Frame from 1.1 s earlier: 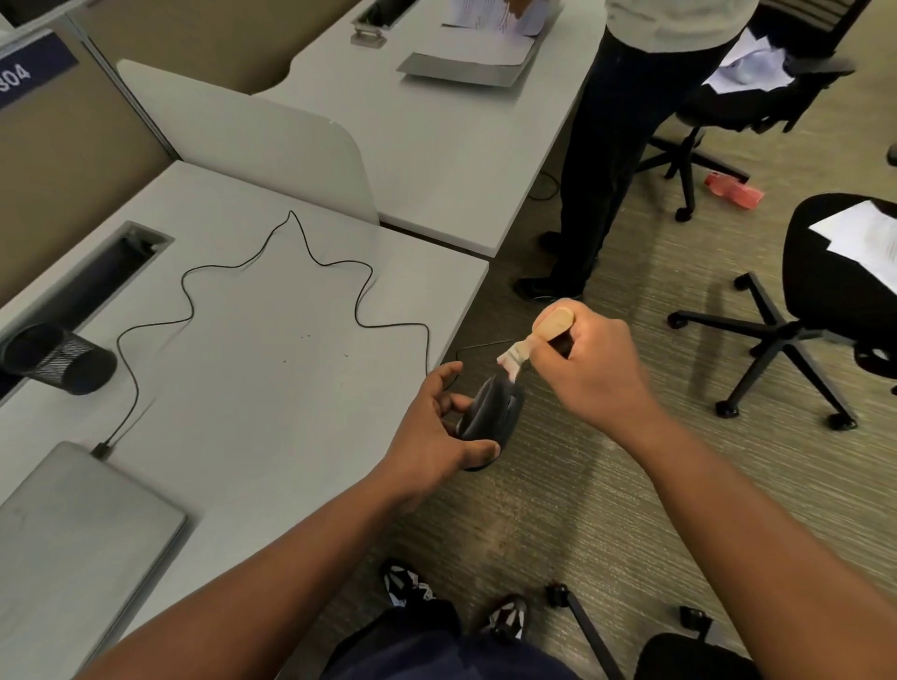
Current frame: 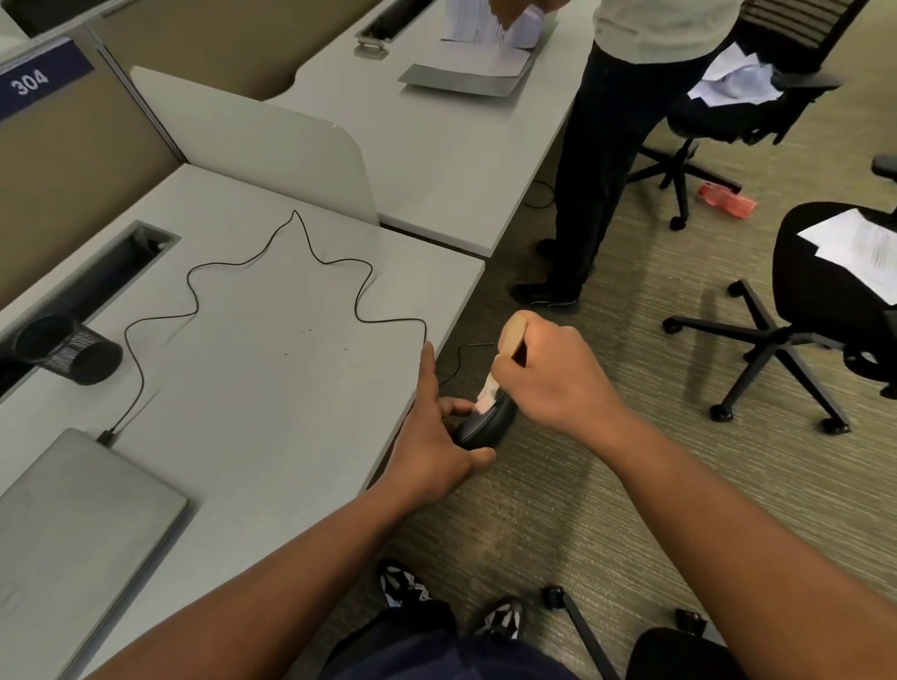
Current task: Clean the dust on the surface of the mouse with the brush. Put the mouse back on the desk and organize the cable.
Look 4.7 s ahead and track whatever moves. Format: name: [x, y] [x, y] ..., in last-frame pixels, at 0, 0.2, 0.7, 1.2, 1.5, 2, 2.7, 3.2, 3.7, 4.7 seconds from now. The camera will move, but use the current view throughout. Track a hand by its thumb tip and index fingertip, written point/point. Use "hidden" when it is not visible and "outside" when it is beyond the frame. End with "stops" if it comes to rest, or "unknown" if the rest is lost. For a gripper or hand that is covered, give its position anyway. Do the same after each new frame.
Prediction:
black wired mouse: [488, 421] [491, 424] [492, 424] [483, 407] [484, 408] [481, 410] [466, 412] [404, 375] [344, 317] [327, 250]
small wooden-handled brush: [502, 360] [529, 348] [539, 358] [545, 404] [568, 392] [574, 399] [536, 438] [447, 383] [387, 319] [365, 240]
thin black mouse cable: [318, 259] [318, 259] [318, 259] [318, 259] [318, 259] [318, 259] [318, 259] [318, 259] [318, 259] [250, 219]
left hand: [493, 460]/[425, 341] [496, 462]/[430, 345] [490, 444]/[443, 374] [477, 416]/[447, 382] [477, 415]/[451, 385] [480, 420]/[453, 385] [470, 429]/[435, 378] [421, 394]/[380, 348] [292, 311]/[337, 325] [304, 255]/[305, 248]
right hand: [498, 357]/[501, 353] [527, 348]/[527, 346] [538, 352]/[540, 351] [547, 397]/[547, 391] [571, 388]/[571, 383] [569, 399]/[573, 400] [530, 419]/[514, 427] [400, 421]/[424, 365] [341, 348]/[358, 297] [340, 273]/[338, 240]

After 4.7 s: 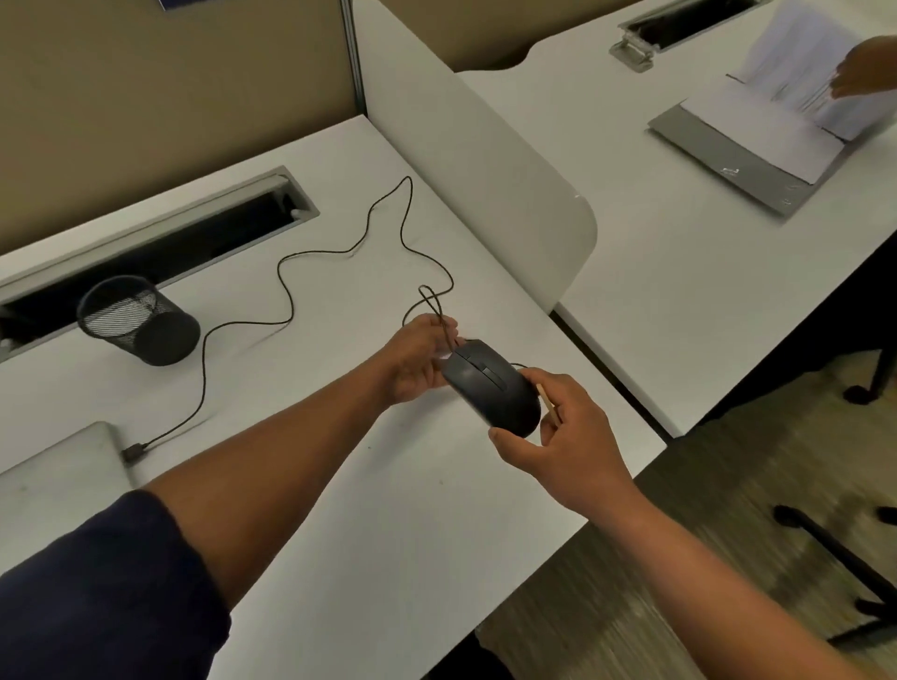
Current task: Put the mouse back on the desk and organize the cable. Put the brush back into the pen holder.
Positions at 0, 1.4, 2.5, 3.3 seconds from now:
black wired mouse: [491, 387] [468, 424] hidden hidden
small wooden-handled brush: [549, 405] [498, 434] [113, 313] [117, 321]
thin black mouse cable: [405, 245] [367, 267] [361, 246] [361, 246]
left hand: [448, 331]/[454, 324] [349, 349]/[366, 308] [111, 478]/[68, 426] [102, 522]/[76, 445]
right hand: [494, 435]/[511, 379] [460, 457]/[494, 410] [127, 312]/[124, 302] [132, 323]/[109, 308]

